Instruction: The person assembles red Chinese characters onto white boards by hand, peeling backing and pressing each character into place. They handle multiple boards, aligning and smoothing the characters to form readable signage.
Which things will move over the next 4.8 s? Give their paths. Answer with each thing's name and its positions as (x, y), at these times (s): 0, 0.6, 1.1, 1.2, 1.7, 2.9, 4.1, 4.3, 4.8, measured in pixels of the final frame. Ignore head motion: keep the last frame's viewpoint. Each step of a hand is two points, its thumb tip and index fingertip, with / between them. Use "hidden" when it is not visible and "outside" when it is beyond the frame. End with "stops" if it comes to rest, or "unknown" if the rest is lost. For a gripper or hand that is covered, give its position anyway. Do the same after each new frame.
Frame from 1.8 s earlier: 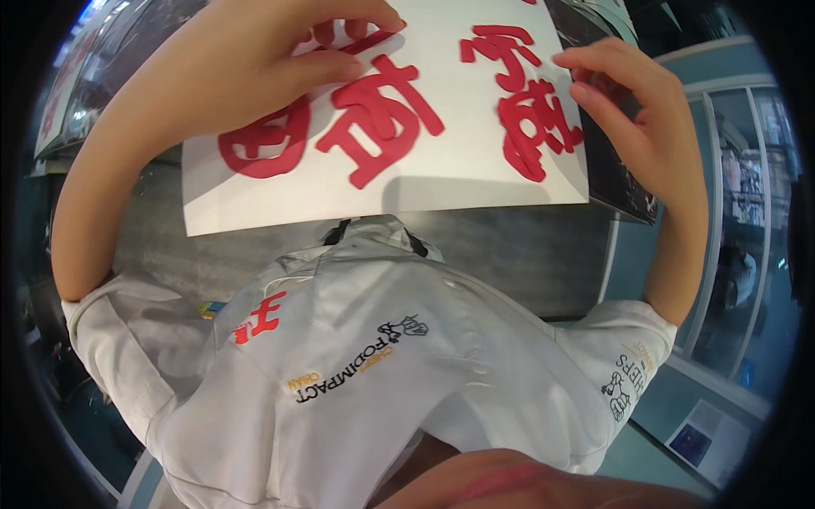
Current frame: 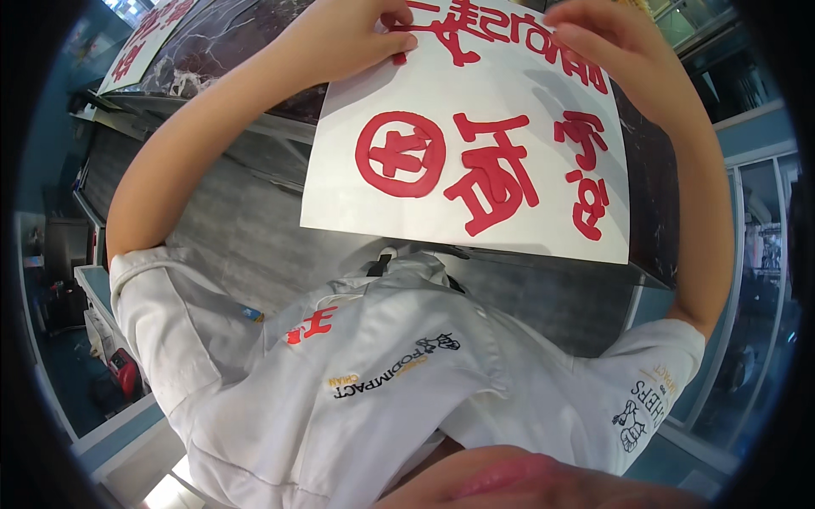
white board with red characters: (471, 121) (471, 121) (471, 121) (471, 121) (471, 121) (471, 121) (487, 130) (481, 129) (487, 141)
small red ring piece: (591, 197) (591, 197) (584, 199) (584, 187) (446, 90) (379, 57) (406, 63) stops
short red stroke piece: (573, 176) (573, 176) (573, 176) (573, 176) (573, 176) (573, 171) (441, 31) hidden hidden
left hand: (405, 33)/(399, 19) (431, 60)/(427, 31) (400, 39)/(403, 28) (384, 34)/(392, 26) (429, 47)/(430, 39) (364, 46)/(365, 42) (411, 74)/(418, 51) (403, 41)/(402, 32) (402, 44)/(402, 35)
right hand: (566, 43)/(555, 35) (623, 192)/(617, 172) (591, 192)/(594, 180) (591, 185)/(590, 175) (537, 68)/(534, 63) (586, 178)/(588, 166) (460, 35)/(464, 35) (507, 23)/(509, 23) (653, 163)/(650, 155)

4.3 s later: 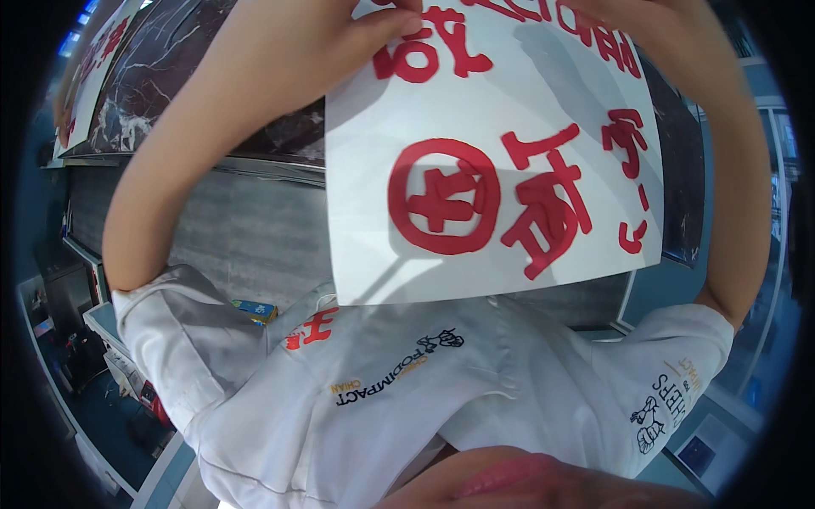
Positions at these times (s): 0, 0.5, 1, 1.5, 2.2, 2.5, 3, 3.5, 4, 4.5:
white board with red characters: (503, 121) (505, 128) (485, 113) (481, 111) (481, 111) (503, 132) (515, 146) (522, 143) (502, 145) (507, 149)
thin red stroke piece: (643, 197) (643, 197) (643, 197) (643, 197) (629, 192) (650, 197) (672, 193) (615, 92) (432, 19) (422, 50)
left hand: (407, 29)/(403, 15) (403, 30)/(399, 17) outside (540, 76)/(533, 66) (345, 61)/(348, 40) (384, 70)/(392, 34) (386, 114)/(405, 87) (389, 139)/(417, 89) (393, 171)/(392, 110) (352, 135)/(329, 136)
right hand: (548, 3)/(545, 1) (692, 169)/(686, 154) (686, 201)/(681, 187) (649, 189)/(646, 172) (636, 195)/(642, 188) (654, 206)/(664, 189) (679, 187)/(669, 185) (624, 110)/(610, 91) (451, 26)/(441, 19) (442, 40)/(433, 36)

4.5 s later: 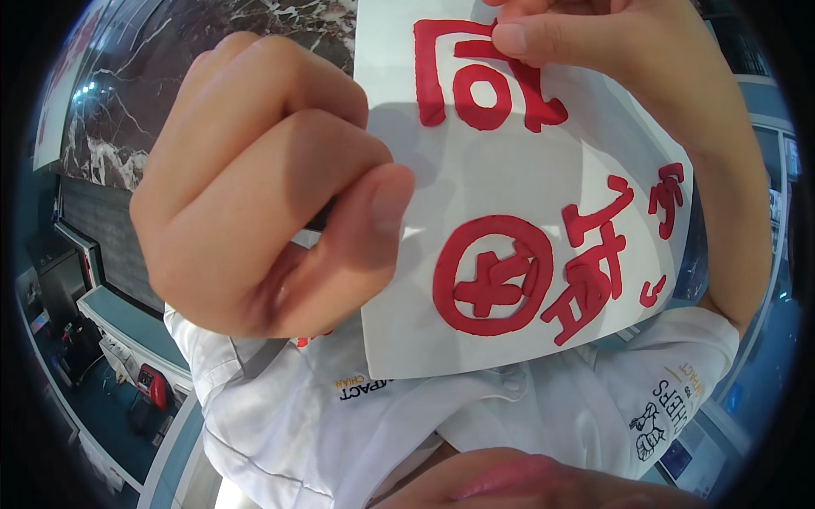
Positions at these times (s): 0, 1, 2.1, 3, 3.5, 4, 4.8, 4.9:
thin red stroke piece: (481, 50) (462, 58) hidden hidden hidden hidden hidden hidden
red hook-shaped piece: (652, 294) (652, 294) (652, 294) (652, 294) (652, 294) (654, 281) (680, 252) (679, 249)
curved red stroke piece: hidden hidden hidden (504, 108) (495, 125) (475, 112) (436, 88) (430, 84)
left hand: (392, 174)/(354, 165) (401, 153)/(428, 106) (569, 242)/(611, 223) (453, 114)/(479, 94) (460, 144)/(457, 100) (568, 213)/(575, 174) (675, 252)/(680, 234) (714, 214)/(717, 190)
right hand: (510, 40)/(495, 32) (561, 59)/(547, 32) (708, 259)/(704, 242) (695, 244)/(687, 225) (707, 232)/(701, 213) (664, 273)/(668, 251) (676, 229)/(672, 213) (677, 233)/(672, 217)

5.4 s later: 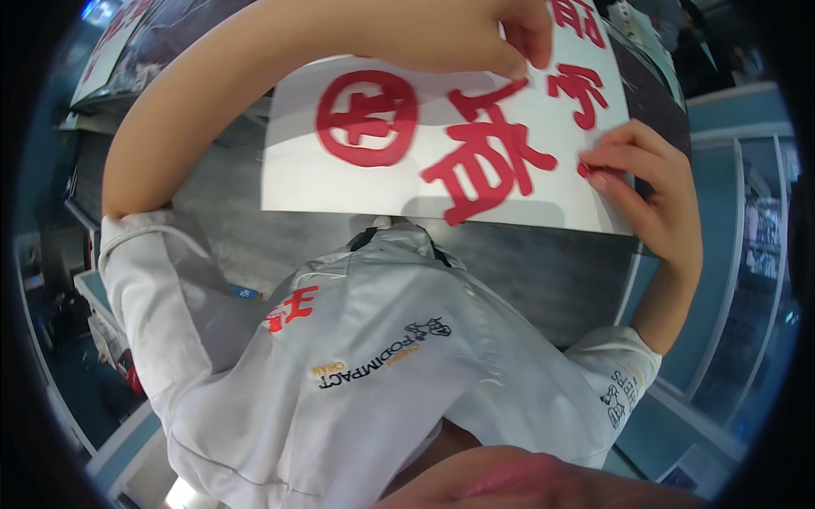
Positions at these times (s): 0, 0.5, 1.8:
left hand: (524, 75)/(522, 73) (545, 155)/(547, 142) (289, 64)/(302, 41)

